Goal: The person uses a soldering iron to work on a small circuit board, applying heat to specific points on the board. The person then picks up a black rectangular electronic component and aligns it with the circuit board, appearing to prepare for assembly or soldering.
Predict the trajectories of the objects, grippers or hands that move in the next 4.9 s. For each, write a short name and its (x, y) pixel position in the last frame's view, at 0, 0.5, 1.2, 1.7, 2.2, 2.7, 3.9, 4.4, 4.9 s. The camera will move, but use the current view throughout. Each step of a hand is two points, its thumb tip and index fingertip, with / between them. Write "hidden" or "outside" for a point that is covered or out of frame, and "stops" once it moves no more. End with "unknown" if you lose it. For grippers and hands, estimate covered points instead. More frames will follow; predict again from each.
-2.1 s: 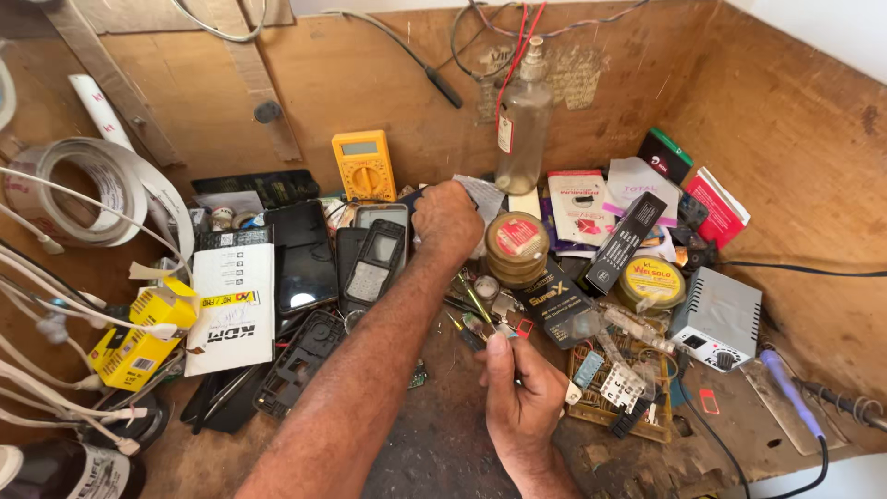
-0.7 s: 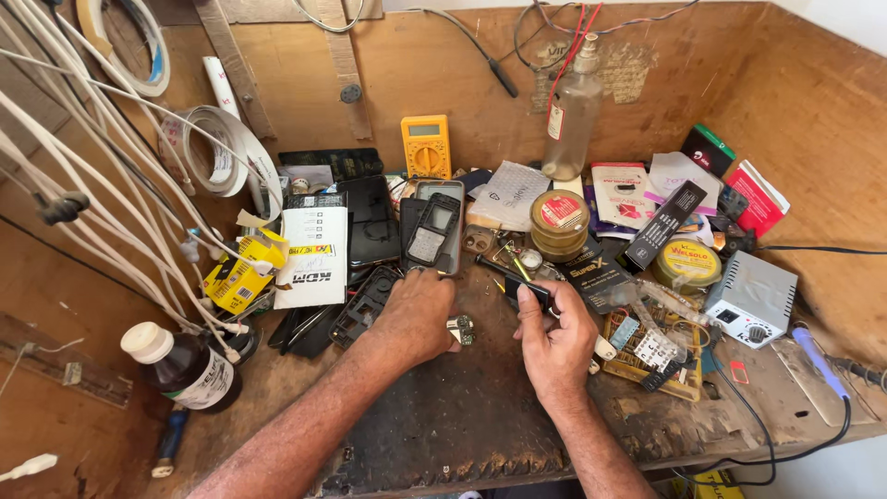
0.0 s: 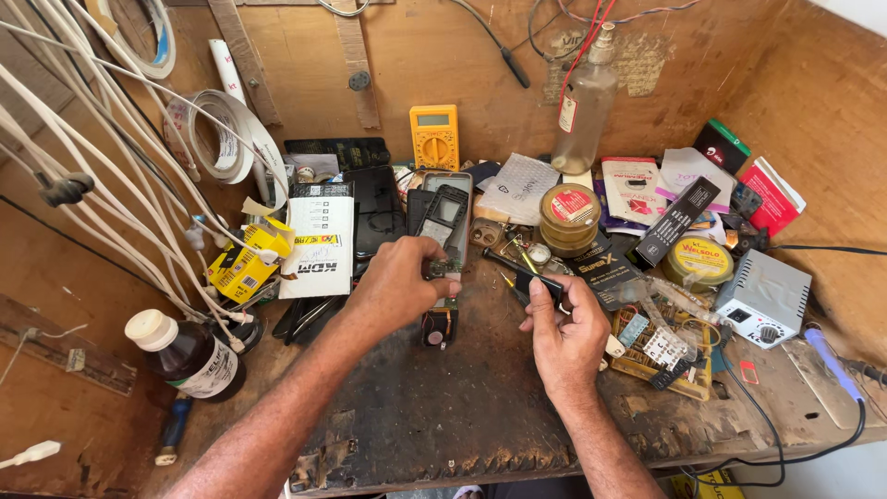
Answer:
black rectangular phone battery: (542, 287) (539, 286) (544, 285) (549, 282) (513, 284) (460, 301) (458, 306) stops
left hand: (456, 289)/(440, 264) (437, 299)/(419, 266) (442, 296)/(445, 295) (452, 292)/(456, 282) (441, 282)/(458, 272) (440, 290)/(456, 266) (447, 293)/(467, 275) stops
right hand: (535, 285)/(537, 282) (534, 285)/(537, 281) (543, 284)/(553, 266) (549, 282)/(567, 267) (524, 286)/(530, 259) (472, 291)/(469, 281) (470, 319)/(467, 288) (466, 327)/(461, 294) (458, 343)/(462, 296)

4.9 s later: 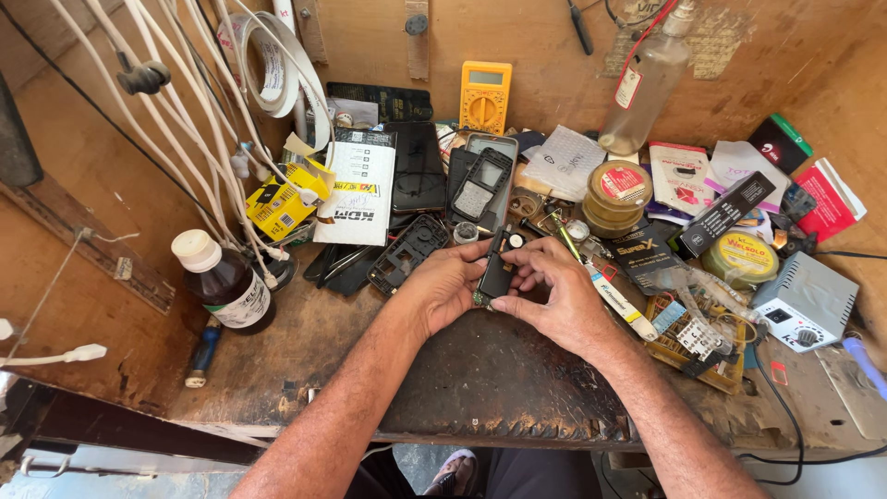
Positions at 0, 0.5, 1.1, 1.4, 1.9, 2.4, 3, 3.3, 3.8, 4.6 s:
phone circuit board with screen and white keypad: (491, 269) (492, 270) (522, 253) (537, 237) (539, 238) (549, 236) stops
left hand: (484, 259)/(503, 244) (487, 259)/(509, 249) (490, 211)/(506, 239) (487, 210)/(490, 235) (536, 206)/(542, 198) (540, 220)/(554, 215) (547, 226)/(559, 217) stops
right hand: (495, 308)/(504, 262) (499, 308)/(507, 265) (540, 266)/(527, 246) (577, 240)/(555, 227) (587, 240)/(552, 224) stops

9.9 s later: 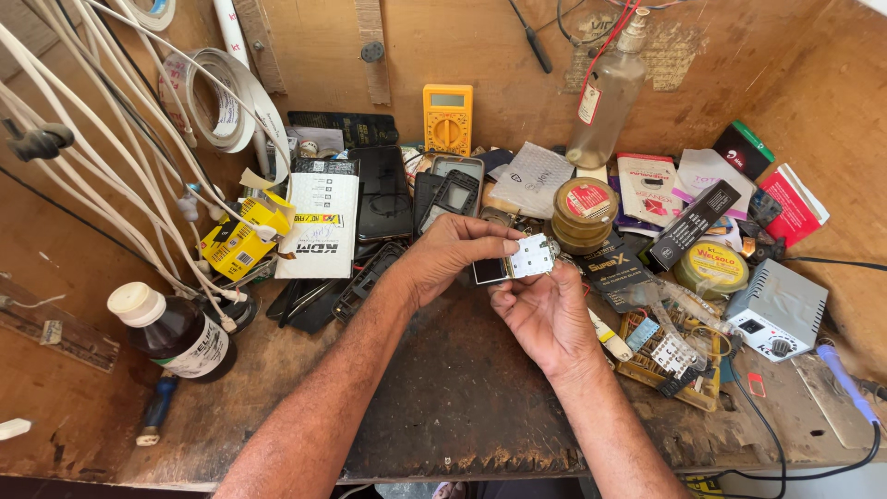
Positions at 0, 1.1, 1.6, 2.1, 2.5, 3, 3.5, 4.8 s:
left hand: (511, 249)/(523, 239) (512, 248)/(523, 238) (511, 249)/(522, 238) (512, 249)/(522, 238) (514, 247)/(525, 237) (513, 240)/(530, 239) (516, 230)/(533, 235) (529, 245)/(539, 235)
right hand: (557, 259)/(523, 251) (554, 258)/(522, 250) (555, 259)/(522, 250) (555, 258)/(521, 249) (558, 257)/(523, 248) (572, 256)/(532, 243) (575, 255)/(533, 240) (572, 255)/(534, 236)

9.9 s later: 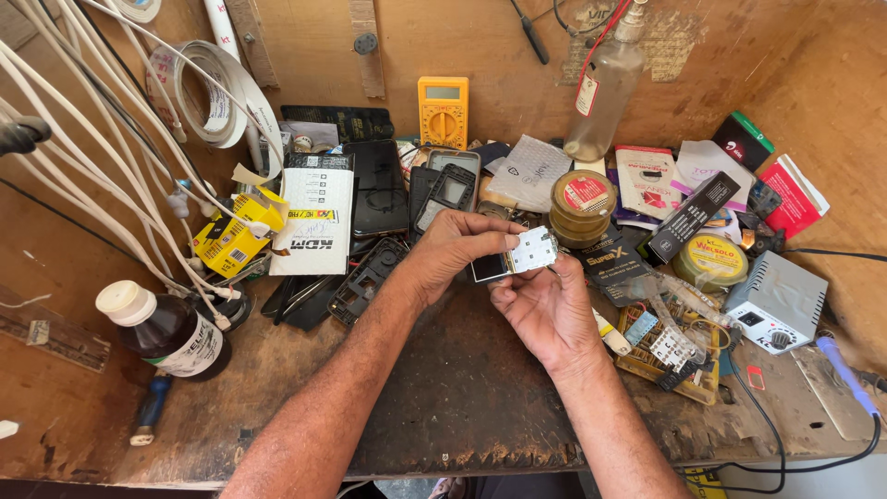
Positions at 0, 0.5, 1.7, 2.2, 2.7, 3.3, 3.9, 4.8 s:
left hand: (512, 243)/(522, 233) (511, 241)/(521, 232) (512, 243)/(523, 232) (511, 245)/(521, 234) (510, 245)/(520, 234) (509, 245)/(520, 235) (509, 245)/(519, 236) (522, 288)/(515, 228)

